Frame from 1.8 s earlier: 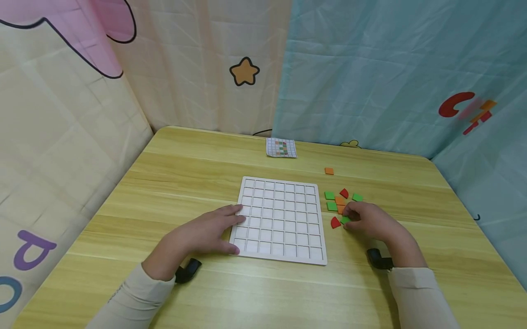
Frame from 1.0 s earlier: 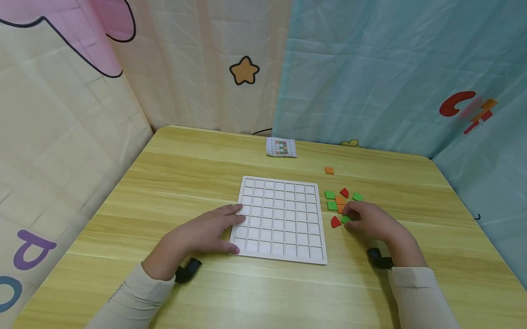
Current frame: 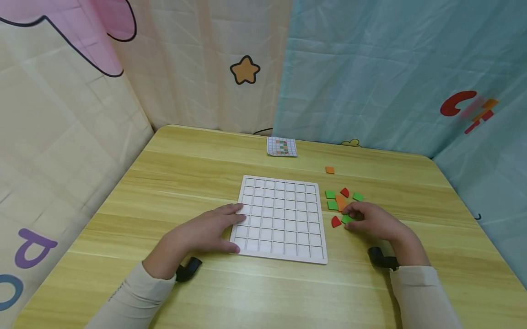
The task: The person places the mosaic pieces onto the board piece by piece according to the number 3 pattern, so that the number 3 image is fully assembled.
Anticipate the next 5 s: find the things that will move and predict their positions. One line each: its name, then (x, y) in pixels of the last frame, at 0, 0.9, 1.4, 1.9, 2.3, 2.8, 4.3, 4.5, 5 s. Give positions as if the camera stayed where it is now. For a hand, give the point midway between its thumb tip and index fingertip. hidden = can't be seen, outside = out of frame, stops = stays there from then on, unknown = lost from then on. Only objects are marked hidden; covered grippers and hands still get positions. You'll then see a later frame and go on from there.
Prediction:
green square mosaic tile: (347, 219) (346, 219) (348, 213) (332, 205) (317, 198) (305, 195) (281, 191) stops
right hand: (344, 223) (344, 222) (346, 217) (331, 207) (314, 201) (302, 195) (277, 192) stops

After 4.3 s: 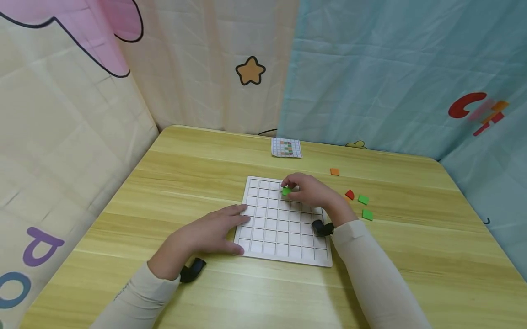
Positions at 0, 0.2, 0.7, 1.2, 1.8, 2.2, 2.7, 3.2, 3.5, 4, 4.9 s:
right hand: (282, 193) (281, 193) (280, 195) (279, 196) (280, 197) (280, 196) (280, 197) (280, 196) (280, 194) (289, 192) (324, 192)

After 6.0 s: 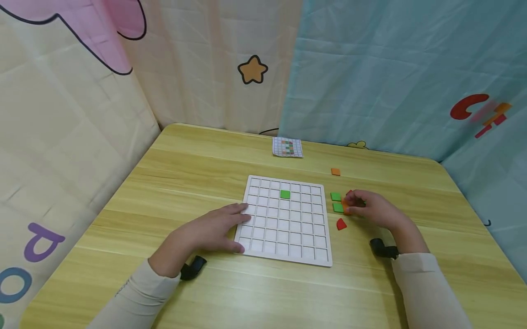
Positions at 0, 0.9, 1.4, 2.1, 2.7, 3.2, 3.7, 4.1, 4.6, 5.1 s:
orange square mosaic tile: (347, 209) (347, 209) (347, 210) (347, 210) (346, 208) (342, 204) (333, 200) (328, 197) (318, 193) (309, 191)
right hand: (344, 207) (344, 211) (344, 212) (344, 212) (343, 209) (339, 206) (330, 202) (325, 198) (314, 195) (304, 193)

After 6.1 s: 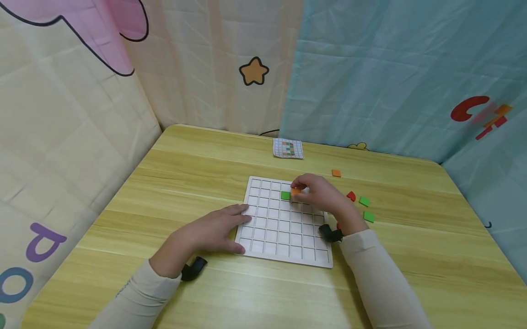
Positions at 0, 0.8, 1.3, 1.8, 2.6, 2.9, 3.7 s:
orange square mosaic tile: (295, 192) (284, 192) (277, 191) stops
right hand: (290, 194) (279, 194) (272, 193) stops

